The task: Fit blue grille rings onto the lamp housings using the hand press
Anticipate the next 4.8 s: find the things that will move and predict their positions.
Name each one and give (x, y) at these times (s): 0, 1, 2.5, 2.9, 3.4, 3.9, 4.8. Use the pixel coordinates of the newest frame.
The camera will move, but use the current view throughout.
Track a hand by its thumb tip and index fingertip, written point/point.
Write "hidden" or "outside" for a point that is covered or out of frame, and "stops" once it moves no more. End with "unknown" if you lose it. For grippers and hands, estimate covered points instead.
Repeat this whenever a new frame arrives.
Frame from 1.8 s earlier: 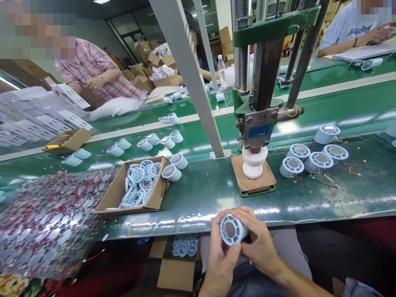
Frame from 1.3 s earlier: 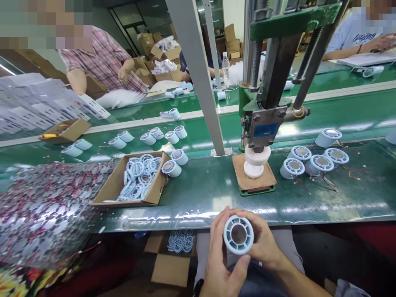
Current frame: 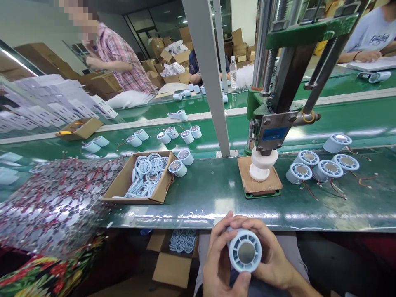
light blue lamp housing: (245, 250) (224, 207) (225, 234) (225, 232) (231, 228) (231, 228) (227, 215)
left hand: (247, 270)/(237, 235) (228, 210)/(223, 195) (208, 222)/(217, 227) (202, 226)/(217, 222) (209, 227)/(224, 217) (232, 240)/(224, 211) (239, 223)/(224, 200)
right hand: (247, 268)/(243, 230) (227, 214)/(219, 196) (228, 233)/(221, 221) (229, 232)/(222, 216) (226, 238)/(224, 209) (226, 241)/(223, 210) (223, 227)/(220, 200)

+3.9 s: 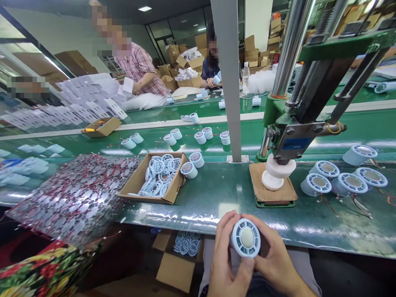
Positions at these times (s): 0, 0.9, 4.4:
light blue lamp housing: (245, 238) (240, 225) (239, 203)
pair of blue lamp housings: (226, 138) (226, 138) (262, 215)
pair of blue lamp housings: (204, 135) (204, 135) (189, 159)
left hand: (246, 251)/(237, 219) (253, 234)/(237, 207) (214, 161)/(211, 153)
right hand: (238, 251)/(236, 217) (235, 236)/(232, 207) (243, 218)/(235, 194)

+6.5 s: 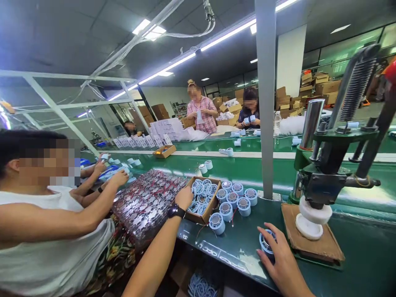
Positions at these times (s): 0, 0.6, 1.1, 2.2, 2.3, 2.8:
light blue lamp housing: (268, 243) (286, 269) (282, 261) stops
blue grille ring: hidden (257, 246) (273, 261) (274, 276) (273, 275) (269, 281)
left hand: (197, 188)/(193, 183) (253, 257)/(259, 245) (278, 290)/(253, 235) outside/(246, 233) outside/(245, 233) outside/(237, 241)
right hand: (261, 245)/(256, 227) (285, 282)/(274, 256) (294, 280)/(291, 253) (287, 289)/(270, 262) (285, 291)/(270, 262) outside/(269, 264)

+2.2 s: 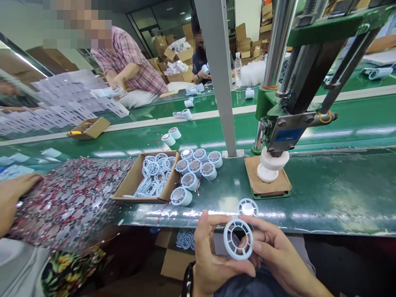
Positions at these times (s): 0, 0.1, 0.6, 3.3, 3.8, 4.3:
blue grille ring: (238, 239) (238, 238) (235, 244) (248, 261) (236, 280) (181, 240)
left hand: (255, 283)/(203, 211) (253, 283)/(203, 212) (240, 284)/(193, 225) outside/(214, 262) outside/(213, 261) (183, 229)/(180, 226)
right hand: (251, 244)/(235, 220) (250, 247)/(235, 220) (242, 262)/(235, 223) (243, 245)/(248, 251) (249, 230)/(242, 232) (250, 209)/(248, 195)

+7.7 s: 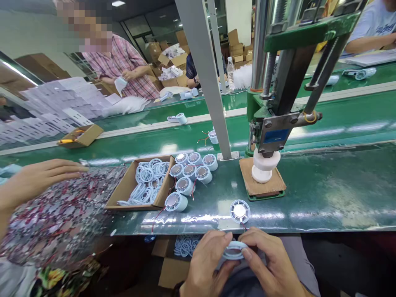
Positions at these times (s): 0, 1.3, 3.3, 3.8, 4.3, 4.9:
blue grille ring: (234, 250) (230, 262) hidden hidden hidden hidden
blue grille ring: hidden hidden hidden (136, 172) (212, 209) (212, 209)
pair of blue lamp housings: (213, 136) (213, 136) hidden hidden (287, 216) (221, 172)
left hand: (235, 259)/(233, 235) (232, 283)/(227, 243) (152, 166)/(148, 161) (136, 170)/(138, 166) (206, 209)/(211, 197) (216, 215)/(206, 195)
right hand: (242, 248)/(235, 257) (237, 268)/(228, 273) unknown

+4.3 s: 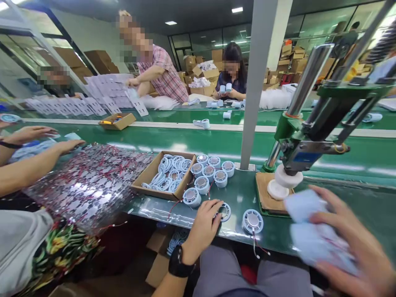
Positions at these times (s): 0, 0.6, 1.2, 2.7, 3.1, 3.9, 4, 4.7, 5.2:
blue grille ring: (223, 212) (223, 213) (246, 245) (240, 241) (237, 245) (237, 249) (233, 262) hidden hidden
pair of blue lamp housings: (312, 227) (238, 180) stops
left hand: (218, 211)/(224, 201) (224, 220)/(219, 197) (241, 263)/(223, 214) (252, 262)/(241, 221) (243, 268)/(234, 223) (232, 265)/(231, 230) (231, 292)/(230, 244) (155, 223)/(156, 224) (167, 169)/(164, 164)
right hand: (299, 239)/(297, 216) (232, 195)/(230, 175) (250, 249)/(237, 224) (261, 238)/(244, 213) (262, 243)/(246, 215) (255, 245)/(235, 233) (254, 248)/(240, 236) (245, 226)/(240, 214) (248, 226)/(241, 214)

